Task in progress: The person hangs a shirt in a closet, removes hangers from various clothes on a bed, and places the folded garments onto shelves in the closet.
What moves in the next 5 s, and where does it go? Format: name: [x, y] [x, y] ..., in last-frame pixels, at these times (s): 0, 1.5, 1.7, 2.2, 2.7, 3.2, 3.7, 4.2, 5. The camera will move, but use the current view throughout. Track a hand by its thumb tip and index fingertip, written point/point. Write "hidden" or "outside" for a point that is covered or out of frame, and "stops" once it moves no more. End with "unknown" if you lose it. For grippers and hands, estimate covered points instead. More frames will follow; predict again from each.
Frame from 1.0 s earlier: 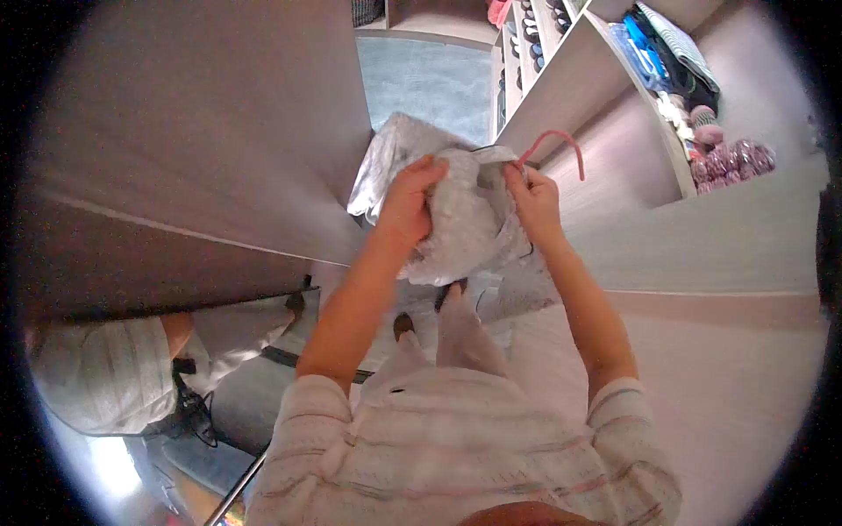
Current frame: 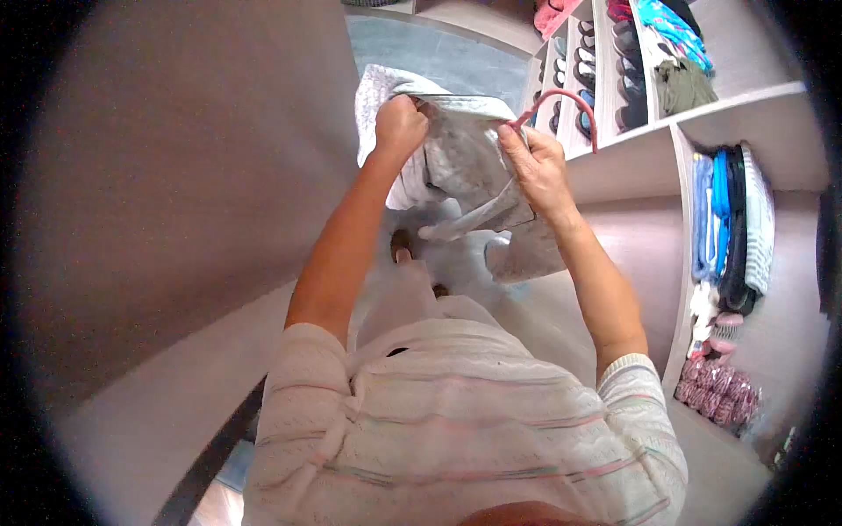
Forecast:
light gray patterned shirt: [458, 164] outside outside outside outside outside outside outside outside
pink plastic hanger: [518, 125] outside outside outside outside outside outside outside outside
left hand: [423, 109]/[423, 108] outside outside outside outside outside outside outside outside
right hand: [505, 131]/[495, 143] outside outside outside outside outside outside outside outside

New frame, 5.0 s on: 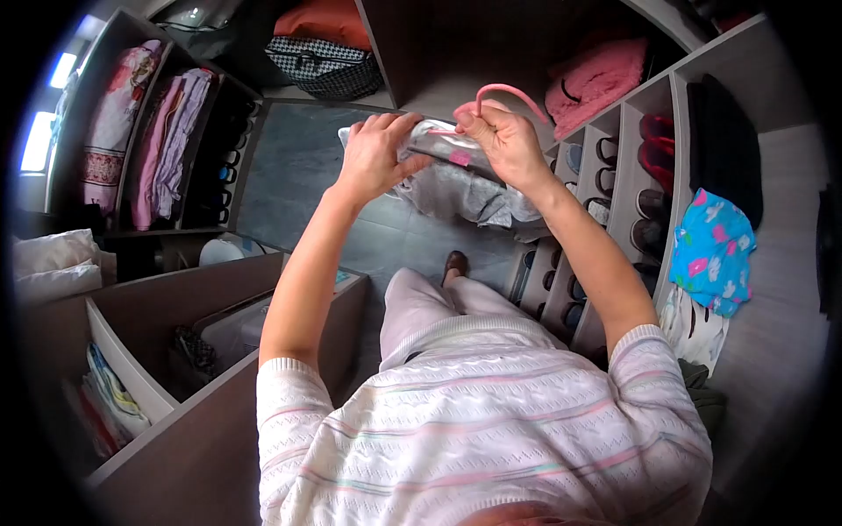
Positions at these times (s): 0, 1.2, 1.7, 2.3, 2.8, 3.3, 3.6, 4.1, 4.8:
light gray patterned shirt: [450, 178] [424, 140] [434, 137] [479, 124] [475, 142] [426, 123] [439, 127] [452, 108] [480, 50]
pink plastic hanger: [476, 122] [445, 89] [499, 96] [550, 70] [579, 83] [558, 96] [555, 83] [526, 47] outside
left hand: [421, 148]/[417, 123] [377, 104]/[374, 126] [446, 160]/[435, 158] [431, 168]/[434, 164] [438, 76]/[434, 68] [363, 46]/[363, 48] [377, 55]/[379, 47] [367, 150]/[368, 149] [361, 199]/[363, 198]
right hand: [459, 121]/[458, 123] [505, 103]/[509, 109] [489, 95]/[478, 104] [542, 74]/[530, 82] [567, 78]/[553, 83] [537, 99]/[526, 101] [543, 83]/[526, 90] [523, 41]/[521, 63] outside

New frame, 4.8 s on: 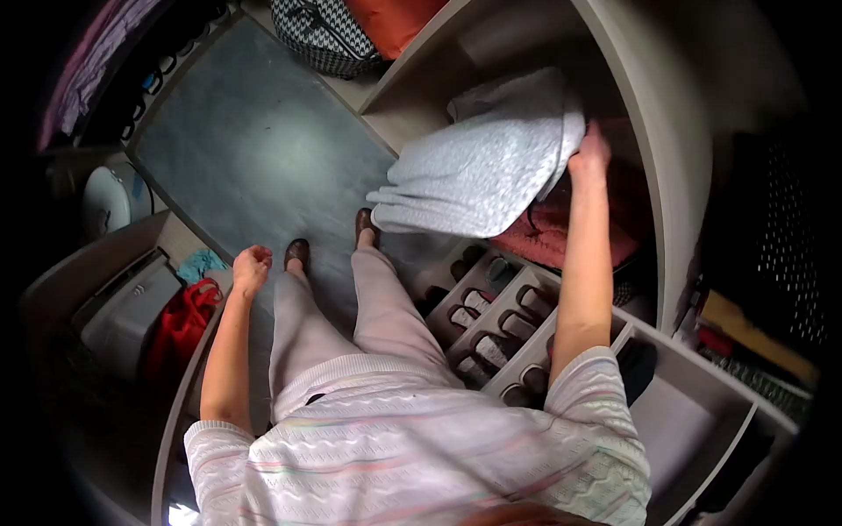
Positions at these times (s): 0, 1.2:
light gray patterned shirt: [487, 160] [496, 88]
left hand: [264, 260]/[267, 256] [303, 297]/[303, 297]
right hand: [594, 116]/[581, 111] [586, 29]/[588, 20]

